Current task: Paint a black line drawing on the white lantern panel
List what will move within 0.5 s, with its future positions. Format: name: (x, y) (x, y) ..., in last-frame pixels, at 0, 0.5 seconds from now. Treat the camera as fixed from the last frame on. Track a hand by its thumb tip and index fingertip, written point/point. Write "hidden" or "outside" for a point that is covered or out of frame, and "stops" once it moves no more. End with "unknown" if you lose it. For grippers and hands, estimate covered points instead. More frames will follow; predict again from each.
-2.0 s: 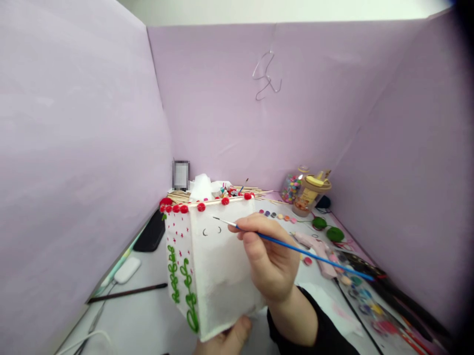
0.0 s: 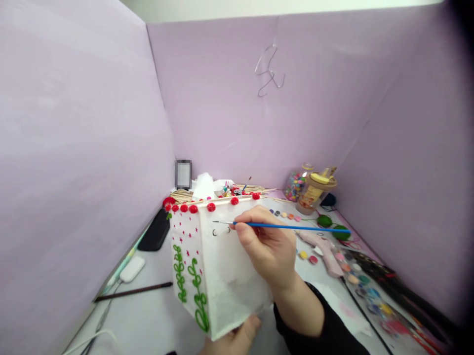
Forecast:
left hand: (249, 314)/(247, 302) (251, 313)/(241, 280)

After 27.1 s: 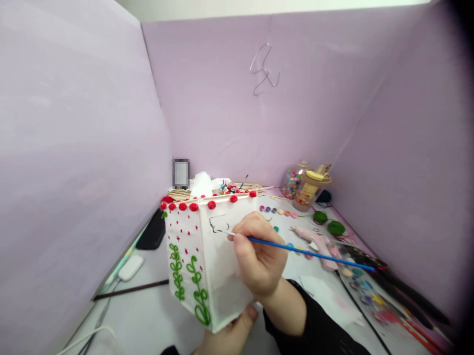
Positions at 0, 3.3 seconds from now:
thin blue paintbrush: (296, 250) (290, 240)
right hand: (238, 231)/(234, 242) (235, 218)/(231, 226)

